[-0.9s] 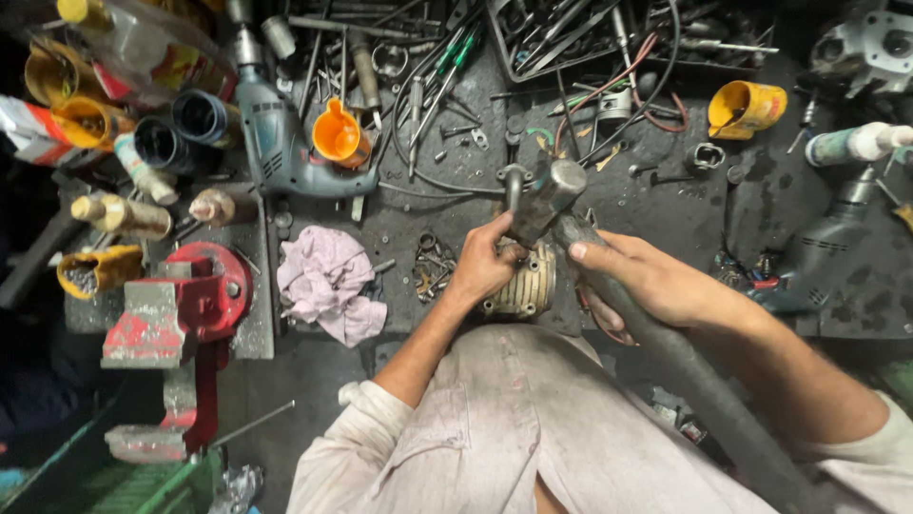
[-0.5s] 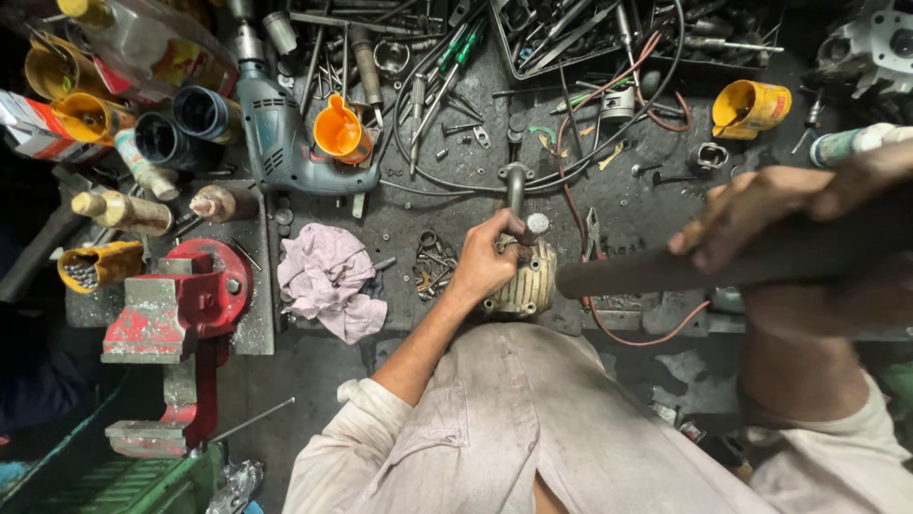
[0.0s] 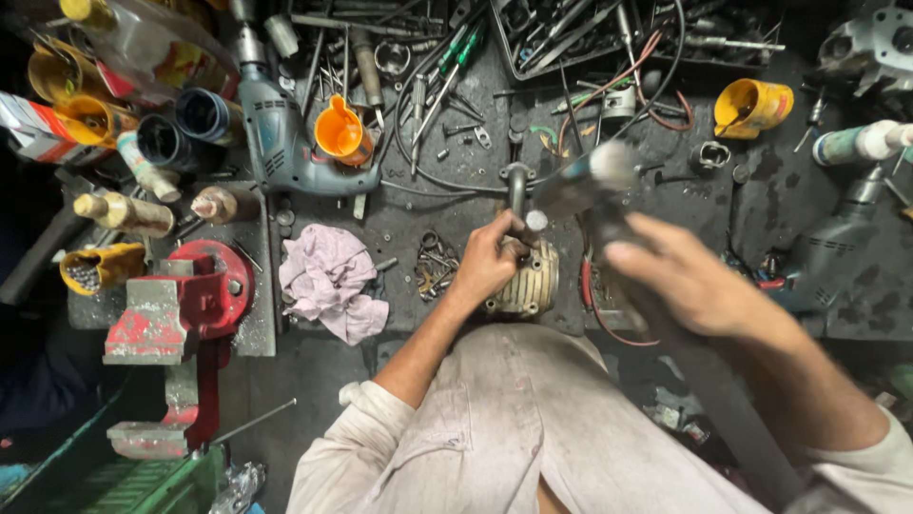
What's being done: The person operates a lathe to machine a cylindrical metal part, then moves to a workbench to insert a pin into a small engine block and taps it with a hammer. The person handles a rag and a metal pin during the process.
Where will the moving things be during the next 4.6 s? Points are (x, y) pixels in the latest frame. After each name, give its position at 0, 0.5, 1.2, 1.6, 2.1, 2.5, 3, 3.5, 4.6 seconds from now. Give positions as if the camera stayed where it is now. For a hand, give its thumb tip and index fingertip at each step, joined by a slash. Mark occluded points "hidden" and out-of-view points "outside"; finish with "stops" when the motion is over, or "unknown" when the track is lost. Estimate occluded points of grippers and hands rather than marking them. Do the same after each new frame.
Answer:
long-handled steel hammer: (656, 307) (627, 302) (658, 298) (683, 290) (630, 305) (660, 299) (637, 322) (643, 330) (686, 326)
cylindrical steel punch: (528, 230) (520, 242) (530, 232) (527, 234) (524, 246) (503, 219) (474, 205) (524, 228) (431, 207)
left hand: (512, 245)/(523, 232) (518, 246)/(522, 234) (515, 249)/(520, 233) (512, 246)/(520, 237) (510, 250)/(524, 234) (511, 237)/(516, 213) (484, 216)/(485, 189) (530, 245)/(537, 217) (457, 210)/(428, 210)
right hand: (623, 254)/(613, 268) (590, 258)/(591, 283) (609, 247)/(623, 249) (650, 243)/(661, 250) (589, 258)/(587, 282) (638, 245)/(635, 276) (624, 268)/(632, 278) (627, 278)/(628, 303) (665, 266)/(660, 306)

